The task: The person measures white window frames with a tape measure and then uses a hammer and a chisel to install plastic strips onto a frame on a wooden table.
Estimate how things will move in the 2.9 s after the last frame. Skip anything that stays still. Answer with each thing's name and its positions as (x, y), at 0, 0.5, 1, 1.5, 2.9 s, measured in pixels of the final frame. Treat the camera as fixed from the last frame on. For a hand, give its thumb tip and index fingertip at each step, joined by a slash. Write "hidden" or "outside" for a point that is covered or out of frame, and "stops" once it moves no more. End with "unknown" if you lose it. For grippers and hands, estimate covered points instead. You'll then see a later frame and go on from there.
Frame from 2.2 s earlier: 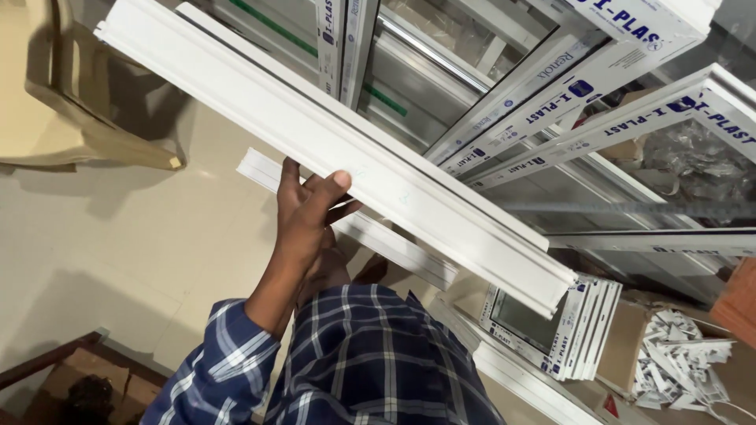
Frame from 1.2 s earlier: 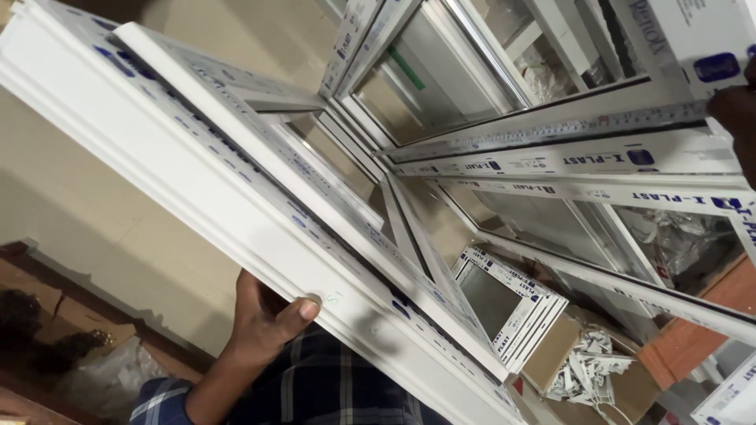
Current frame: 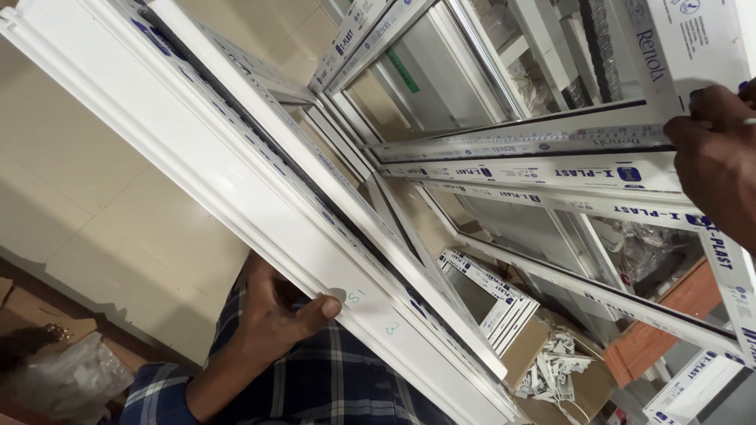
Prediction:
right hand: (677, 142)/(681, 138) (681, 131)/(682, 123) (688, 126)/(689, 123) (697, 141)/(693, 125) (682, 157)/(681, 153)

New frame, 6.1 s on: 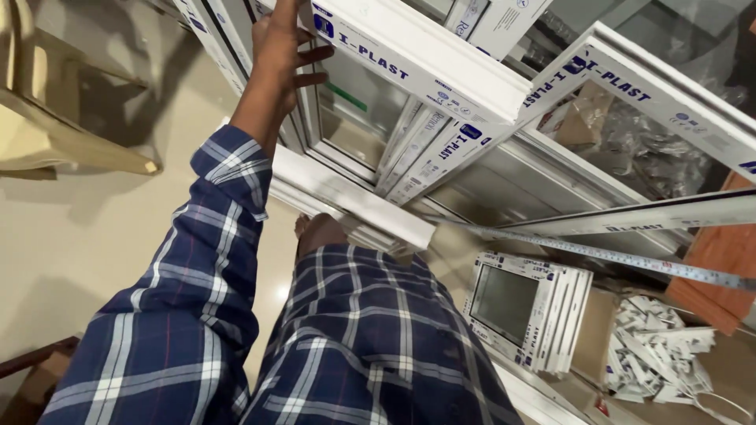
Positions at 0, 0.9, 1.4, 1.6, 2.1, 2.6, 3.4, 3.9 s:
wide white window frame: (348, 100) (372, 101) stops
white and yellow tape measure: hidden hidden (720, 260) (718, 246) (717, 236) (710, 216) (692, 176) (710, 154)
left hand: outside/(300, 13) outside/(311, 2) (298, 174)/(295, 179) (302, 242)/(290, 243) (305, 261)/(293, 257) (307, 271)/(303, 276) (305, 286)/(302, 289) (306, 288)/(304, 291)

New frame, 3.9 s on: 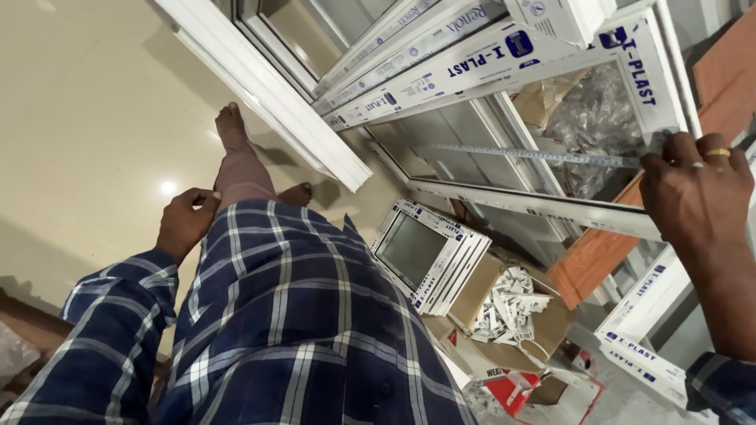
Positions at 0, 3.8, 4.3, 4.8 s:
white and yellow tape measure: (673, 165) hidden hidden outside

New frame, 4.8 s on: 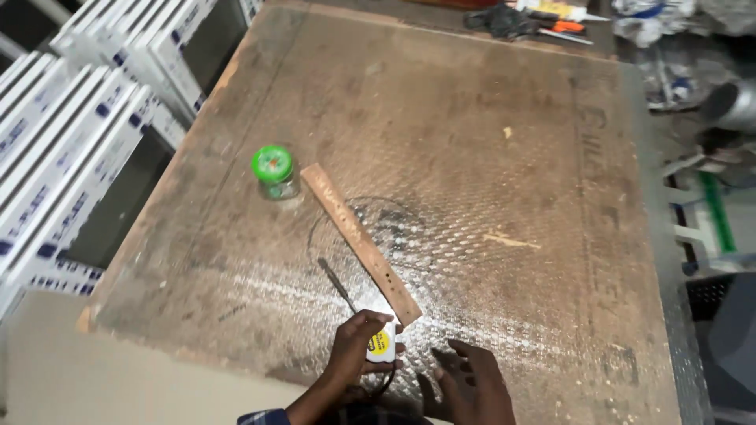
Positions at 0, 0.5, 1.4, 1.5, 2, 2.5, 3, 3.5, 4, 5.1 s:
white and yellow tape measure: (379, 341) (347, 377) outside outside outside outside outside outside outside outside
left hand: (379, 319)/(390, 318) (335, 352)/(350, 345) outside outside outside outside outside outside outside outside
right hand: (439, 367)/(454, 340) (416, 371)/(423, 343) outside outside outside outside unknown

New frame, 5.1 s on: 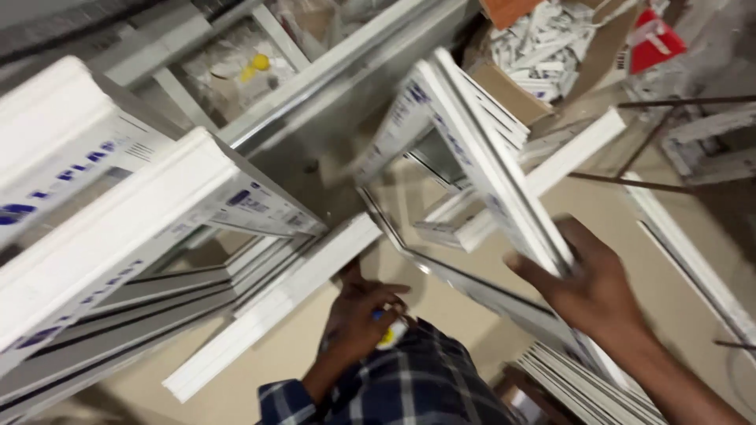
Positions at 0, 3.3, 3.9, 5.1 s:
white and yellow tape measure: (389, 328) outside outside hidden
long narrow white I-PLAST sash frame: (478, 236) outside outside outside
left hand: (398, 311)/(402, 299) outside outside outside
right hand: (511, 262)/(535, 247) outside outside outside

